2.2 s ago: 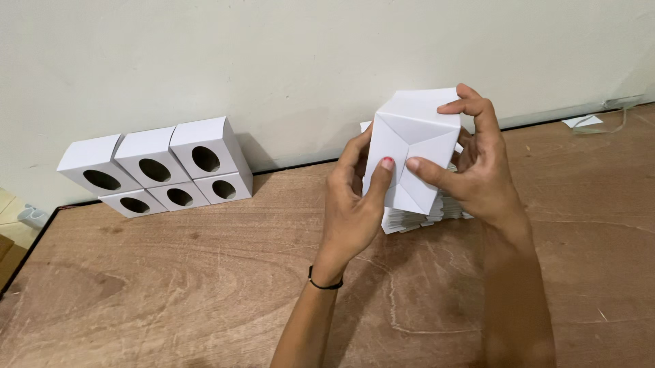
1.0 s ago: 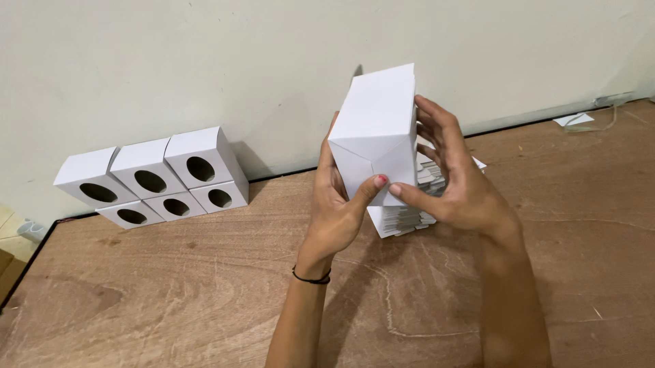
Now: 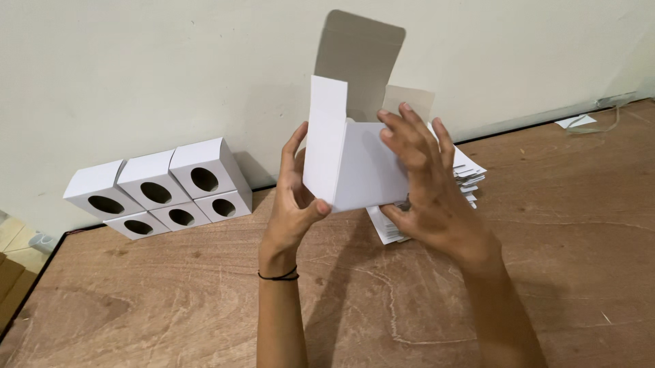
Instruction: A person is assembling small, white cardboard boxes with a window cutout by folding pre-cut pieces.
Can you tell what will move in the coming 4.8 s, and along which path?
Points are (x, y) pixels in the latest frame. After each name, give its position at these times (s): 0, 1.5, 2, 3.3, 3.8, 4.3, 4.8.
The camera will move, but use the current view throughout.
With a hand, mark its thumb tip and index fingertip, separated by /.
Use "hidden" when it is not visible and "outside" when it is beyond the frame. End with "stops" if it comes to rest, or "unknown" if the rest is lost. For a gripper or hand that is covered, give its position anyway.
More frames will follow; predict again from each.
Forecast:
white cardboard box with oval window: (358, 153) (420, 180) (427, 172) (412, 197) (383, 182) (387, 186) (374, 182)
left hand: (326, 210)/(305, 128) (388, 233)/(412, 172) (385, 178)/(375, 157) (379, 184)/(392, 159) (339, 172)/(358, 181) (354, 175)/(368, 174) (320, 162)/(323, 202)
right hand: (374, 213)/(384, 143) (486, 121)/(481, 107) (474, 135)/(485, 128) (435, 149)/(438, 130) (410, 173)/(406, 118) (403, 153)/(395, 183) (400, 191)/(401, 139)

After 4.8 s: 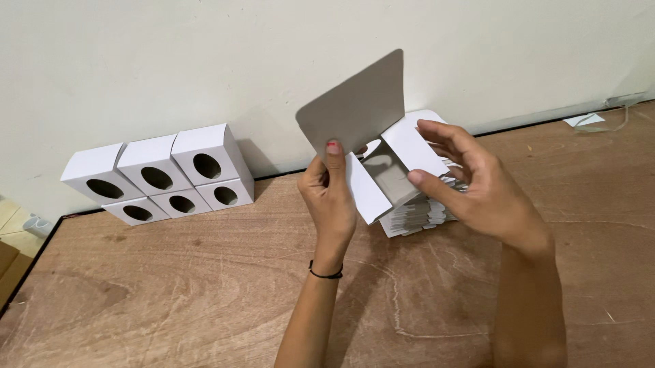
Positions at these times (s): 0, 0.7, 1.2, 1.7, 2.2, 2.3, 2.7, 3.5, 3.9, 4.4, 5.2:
white cardboard box with oval window: (389, 174) (392, 178) (385, 196) (397, 189) (406, 197) (411, 197) (406, 199) (425, 218) (405, 187) (401, 178) (398, 183)
left hand: (334, 151)/(334, 193) (340, 146)/(352, 166) (347, 170)/(353, 167) (345, 181)/(353, 136) (354, 183)/(360, 153) (366, 188)/(368, 153) (346, 182)/(360, 169) (399, 203)/(377, 179) (414, 207)/(404, 191) (402, 205)/(399, 204) (382, 207)/(387, 201)
right hand: (416, 183)/(418, 130) (423, 184)/(421, 131) (430, 182)/(408, 133) (439, 142)/(427, 131) (434, 170)/(424, 143) (437, 166)/(427, 139) (457, 160)/(426, 163) (461, 199)/(472, 163) (419, 206)/(428, 179) (412, 205)/(419, 195) (426, 211)/(431, 193)

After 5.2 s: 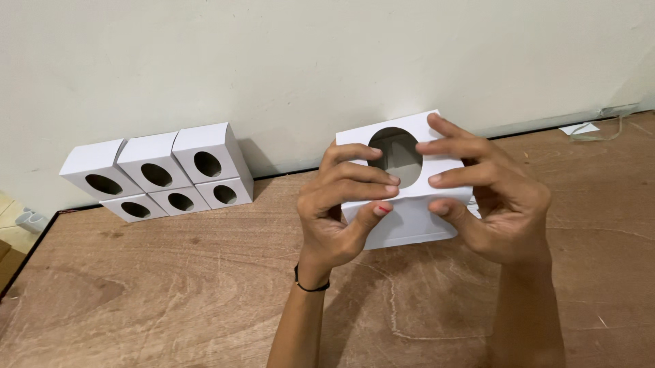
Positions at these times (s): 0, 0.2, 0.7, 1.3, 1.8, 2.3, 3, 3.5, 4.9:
white cardboard box with oval window: (404, 181) (402, 182) (402, 190) (414, 188) (411, 177) (401, 174) (430, 198) (419, 200) (406, 198)
left hand: (389, 204)/(393, 199) (390, 213)/(395, 204) (404, 226)/(420, 211) (393, 198)/(416, 180) (373, 177)/(384, 183) (362, 181)/(351, 125) (409, 197)/(390, 157) (381, 190)/(385, 171) (397, 188)/(398, 183)
right hand: (432, 209)/(437, 192) (442, 198)/(441, 193) (452, 200)/(431, 208) (457, 191)/(435, 192) (413, 202)/(435, 124) (415, 198)/(408, 148) (471, 160)/(443, 156) (445, 180)/(432, 167) (406, 193)/(405, 186)

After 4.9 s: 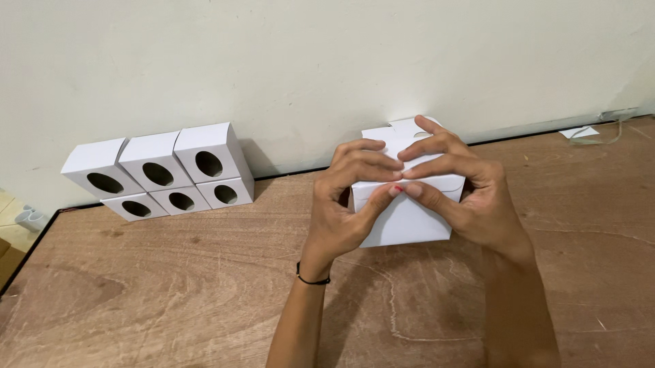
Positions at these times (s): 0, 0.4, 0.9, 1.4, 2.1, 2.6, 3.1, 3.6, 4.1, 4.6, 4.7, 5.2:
white cardboard box with oval window: (407, 199) (393, 199) (405, 195) (405, 206) (406, 211) (406, 211) (405, 210) (403, 205) (395, 187) (402, 186) (397, 184) (394, 183)
left hand: (400, 189)/(400, 184) (354, 182)/(380, 179) (364, 182)/(377, 149) (408, 223)/(394, 153) (406, 224)/(398, 153) (405, 231)/(398, 154) (404, 225)/(397, 153) (406, 220)/(396, 152) (412, 232)/(399, 157) (394, 217)/(376, 156) (383, 210)/(366, 155) (359, 171)/(349, 131)
right hand: (407, 194)/(407, 187) (426, 177)/(426, 183) (443, 161)/(442, 162) (423, 203)/(415, 168) (428, 190)/(418, 171) (430, 190)/(421, 170) (427, 189)/(421, 171) (426, 181)/(423, 171) (418, 206)/(426, 190) (450, 189)/(450, 170) (453, 194)/(453, 177) (447, 199)/(444, 130)

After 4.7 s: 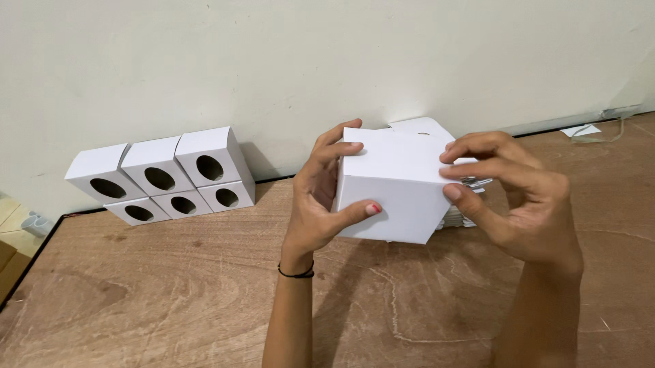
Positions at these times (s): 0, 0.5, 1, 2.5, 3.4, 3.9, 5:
white cardboard box with oval window: (392, 185) (390, 184) (388, 191) (271, 210) (258, 184) (258, 182) (269, 178)
flat white die-cut box blank: (422, 128) (422, 128) (422, 128) (422, 128) (422, 128) (422, 128) (423, 153)
left hand: (379, 211)/(361, 157) (354, 172)/(344, 133) (332, 152)/(387, 174) (221, 170)/(237, 154) (258, 218)/(240, 201) (259, 215)/(241, 200) (343, 181)/(345, 168)
right hand: (448, 194)/(448, 177) (442, 198)/(440, 130) (420, 200)/(428, 154) (287, 230)/(284, 193) (273, 193)/(275, 169) (272, 196)/(278, 176) (395, 160)/(407, 146)

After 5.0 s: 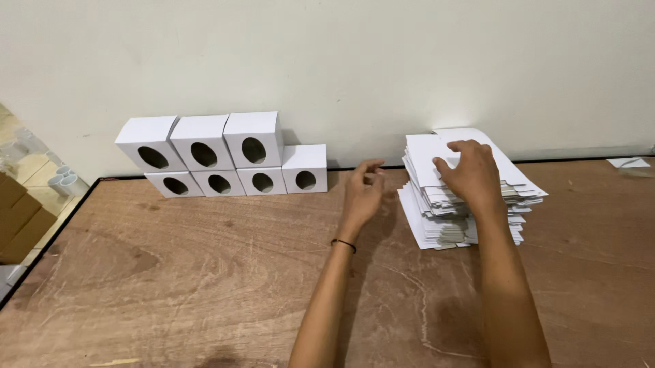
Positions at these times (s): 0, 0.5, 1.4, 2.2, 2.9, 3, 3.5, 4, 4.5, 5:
flat white die-cut box blank: (466, 162) (470, 161) (475, 146) (467, 144) (544, 126) (606, 91) (462, 95) (421, 184) (444, 190) (456, 196)
flat white die-cut box blank: hidden hidden hidden (509, 145) (482, 169) (491, 166) (524, 168) stops
left hand: (383, 180)/(386, 167) (417, 190)/(407, 184) (418, 183)/(416, 179) (436, 200)/(432, 159) (417, 189)/(392, 180) (424, 189)/(398, 178) (331, 157)/(345, 148) (414, 203)/(390, 129) (447, 217)/(398, 124) (448, 244)/(419, 126)
right hand: (438, 165)/(451, 152) (445, 176)/(463, 160) (472, 146)/(494, 157) (431, 174)/(459, 159) (587, 136)/(564, 165) outside/(632, 156) (514, 148)/(503, 142) (436, 275)/(417, 182) (459, 292)/(424, 172) (454, 279)/(422, 177)

